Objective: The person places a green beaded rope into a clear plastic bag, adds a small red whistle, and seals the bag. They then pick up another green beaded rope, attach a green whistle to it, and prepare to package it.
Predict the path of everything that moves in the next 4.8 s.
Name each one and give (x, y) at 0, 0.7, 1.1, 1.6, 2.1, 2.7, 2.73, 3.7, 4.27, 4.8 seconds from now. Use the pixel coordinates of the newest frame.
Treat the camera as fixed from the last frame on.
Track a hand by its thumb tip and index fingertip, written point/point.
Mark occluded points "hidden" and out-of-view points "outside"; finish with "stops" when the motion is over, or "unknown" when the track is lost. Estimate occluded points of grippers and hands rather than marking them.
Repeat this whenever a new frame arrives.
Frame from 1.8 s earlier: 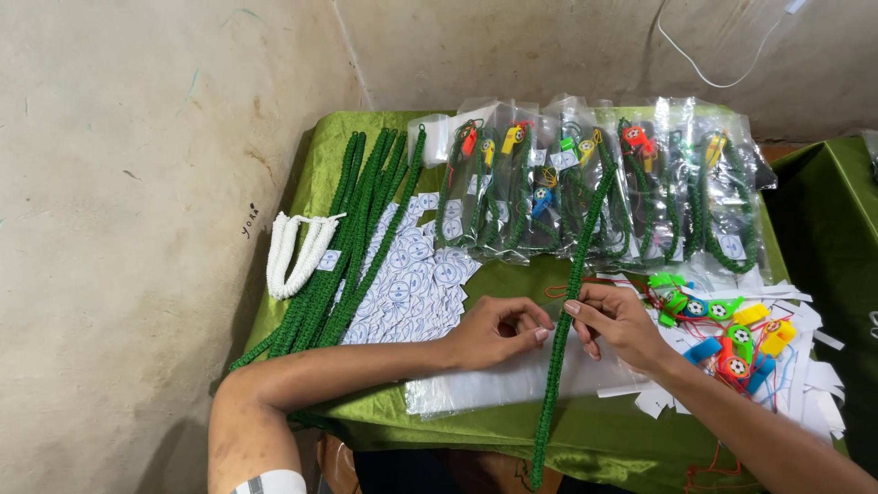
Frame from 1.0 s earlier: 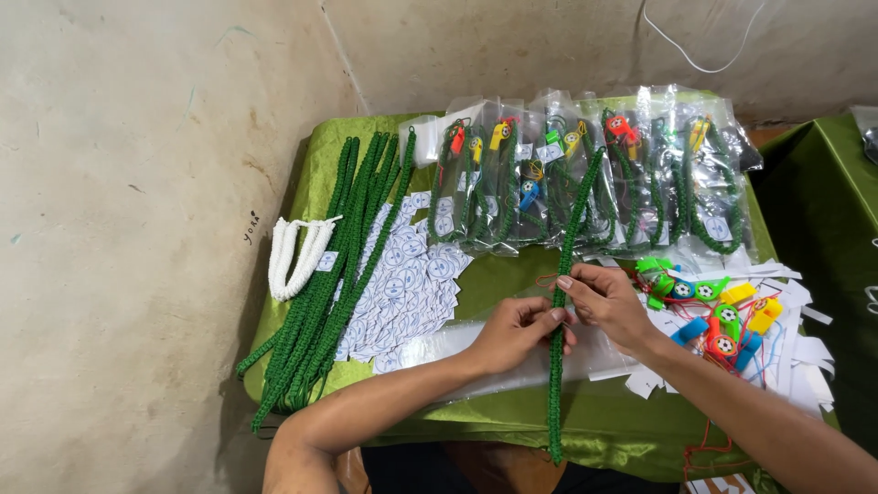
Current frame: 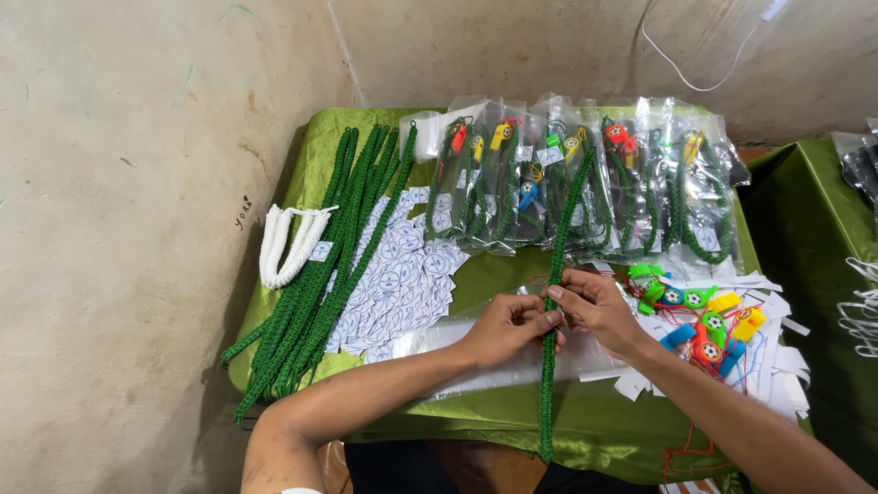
green braided rope: (554, 285) (560, 282) (558, 280) (558, 277) (559, 273) (560, 267) (561, 266) (569, 259) (561, 256) (561, 252)
left hand: (567, 316)/(556, 331) (561, 333)/(554, 338) (559, 318)/(558, 335) (561, 319)/(555, 336) (565, 323)/(555, 341) (562, 321)/(555, 341) (562, 323)/(555, 341) (562, 333)/(554, 345) (562, 322)/(552, 341) (557, 330)/(550, 346)

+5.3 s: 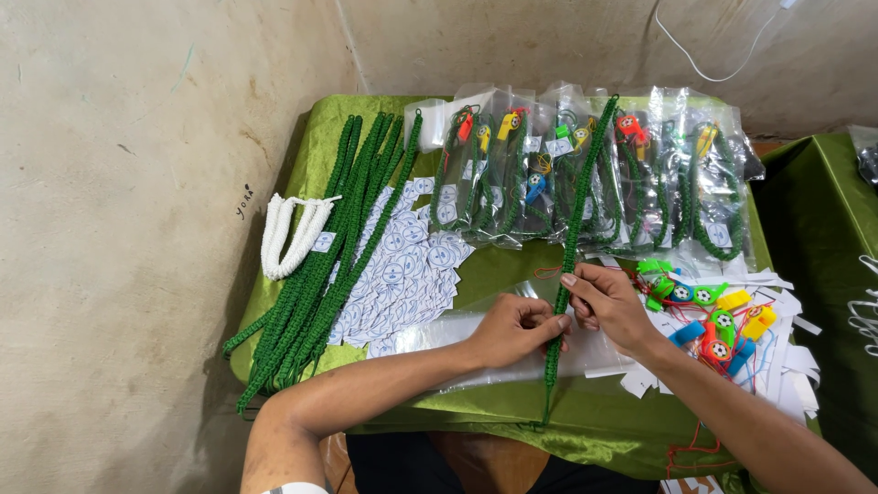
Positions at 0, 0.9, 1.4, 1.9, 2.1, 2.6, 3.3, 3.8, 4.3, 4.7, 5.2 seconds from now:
green braided rope: (572, 240) (568, 233) (571, 222) (572, 215) (571, 212) (577, 211) (576, 216) (584, 215) (596, 217) (594, 213) (589, 211)
left hand: (566, 321)/(555, 341) (569, 330)/(561, 334) (570, 350)/(563, 328) (568, 343)/(566, 325) (569, 351)/(565, 325) (568, 327)/(566, 332) (568, 338)/(571, 325) (571, 346)/(567, 326) (574, 349)/(567, 325) (570, 342)/(563, 331) (569, 326)/(562, 339)
right hand: (566, 273)/(575, 297) (558, 277)/(571, 299) (563, 274)/(568, 294) (557, 274)/(570, 296) (559, 275)/(574, 299) (567, 269)/(577, 294) (561, 277)/(565, 288) (565, 278)/(565, 285) (577, 280)/(550, 272) (577, 265)/(546, 266) (579, 255)/(549, 269)

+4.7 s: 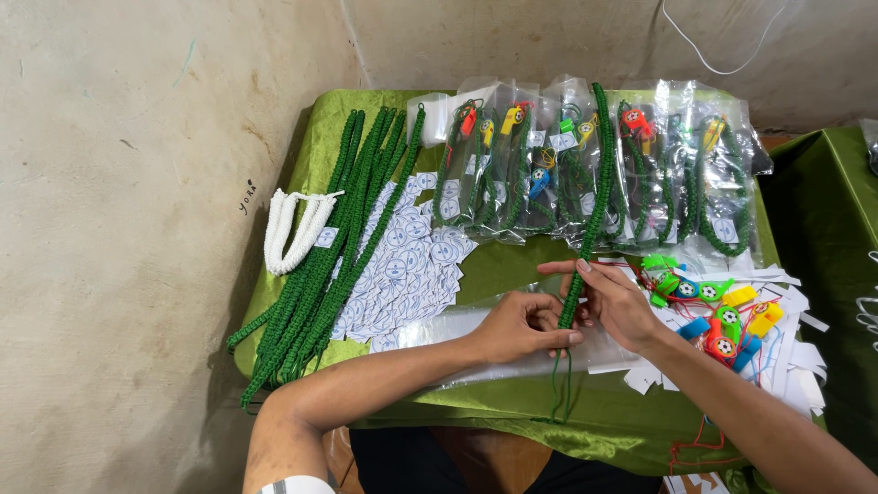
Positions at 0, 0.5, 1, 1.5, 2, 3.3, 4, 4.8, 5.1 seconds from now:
right hand: (581, 262)/(550, 263) (584, 252)/(554, 266) (586, 249)/(568, 267) (583, 253)/(573, 275) (570, 270)/(576, 289) stops

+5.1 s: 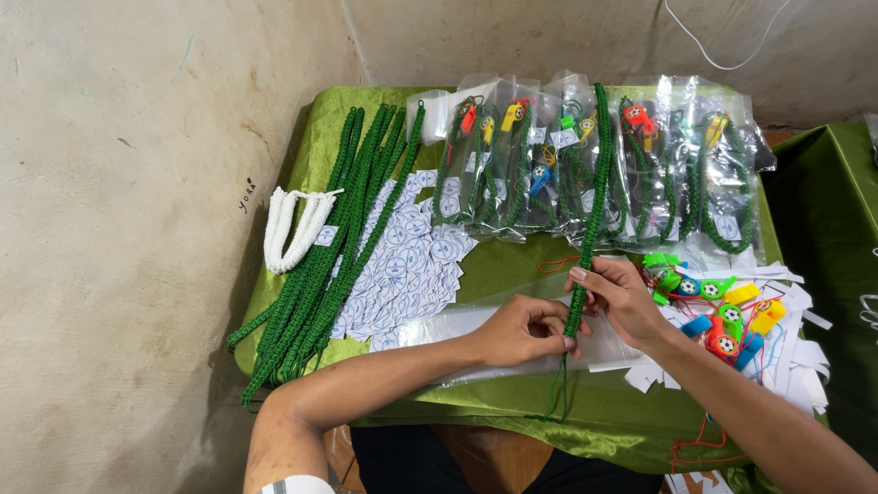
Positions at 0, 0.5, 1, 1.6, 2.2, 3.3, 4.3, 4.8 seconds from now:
green braided rope: (597, 211) (596, 212) (596, 217) (593, 224) (591, 233) (584, 260) (580, 273) (581, 281)
left hand: (569, 344)/(578, 339) (576, 344)/(578, 333) (575, 327)/(575, 338) (577, 331)/(571, 338) (574, 328)/(568, 339) (575, 340)/(566, 340) (573, 334)/(570, 343) (574, 343)/(583, 339)
right hand: (577, 269)/(582, 289) (573, 269)/(578, 290) (584, 259)/(575, 274) (584, 260)/(574, 270) (582, 262)/(570, 267) (582, 265)/(565, 272) (583, 265)/(565, 274) (587, 255)/(580, 256)

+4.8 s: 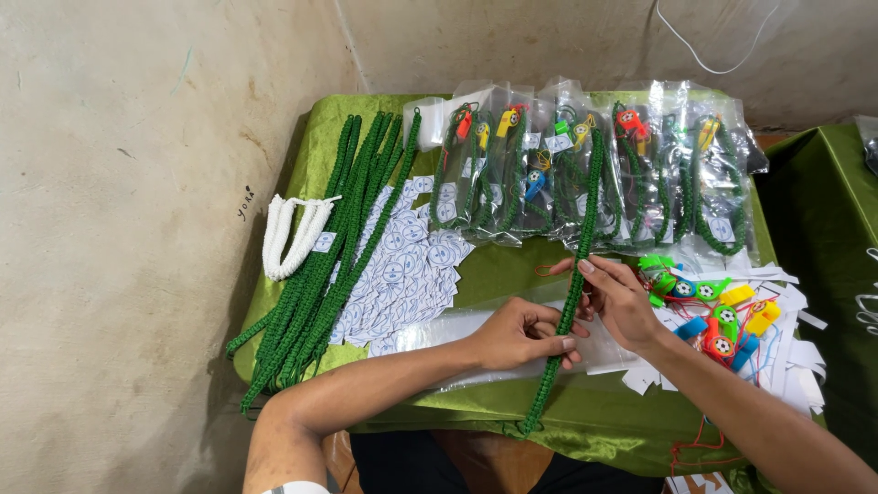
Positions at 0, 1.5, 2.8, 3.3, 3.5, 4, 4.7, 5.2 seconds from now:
green braided rope: (576, 283) (562, 309) (559, 320) (560, 333) (561, 335) (555, 346) (547, 359) (542, 367)
left hand: (570, 344)/(579, 340) (568, 327)/(579, 338) (569, 324)/(579, 337) (568, 320)/(574, 342) (570, 327)/(574, 344) (568, 323)/(574, 350) (568, 323)/(573, 339) (567, 315)/(566, 341)
right hand: (582, 258)/(575, 258) (579, 272)/(561, 280) (564, 292)/(568, 293) (560, 298)/(566, 299) (574, 284)/(569, 286) (565, 291)/(565, 294) (568, 288)/(568, 298) (565, 294)/(559, 296)

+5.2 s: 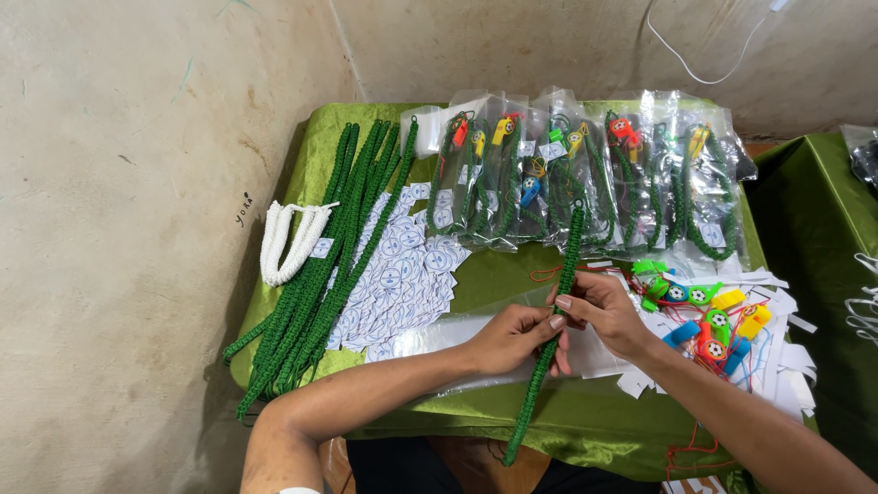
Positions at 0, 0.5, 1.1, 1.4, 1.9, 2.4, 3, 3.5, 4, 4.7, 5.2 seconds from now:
green braided rope: (539, 370) (540, 376) (534, 385) (532, 391) (530, 399) (529, 406) (524, 415) (523, 424) (512, 429) (503, 436) (488, 437)
left hand: (563, 318)/(562, 343) (563, 326)/(565, 340) (563, 322)/(566, 341) (561, 319)/(562, 344) (564, 327)/(562, 344) (562, 325)/(567, 332) (560, 316)/(561, 344) (562, 317)/(562, 340) (557, 307)/(548, 352) (557, 312)/(553, 340) (556, 306)/(525, 351)
right hand: (560, 297)/(555, 299) (566, 289)/(559, 292) (575, 280)/(563, 285) (565, 288)/(559, 294) (571, 277)/(576, 296) (570, 278)/(571, 294) (568, 280)/(567, 294) (564, 287)/(561, 291) (570, 282)/(565, 287) (563, 290)/(559, 295) (562, 298)/(558, 305)

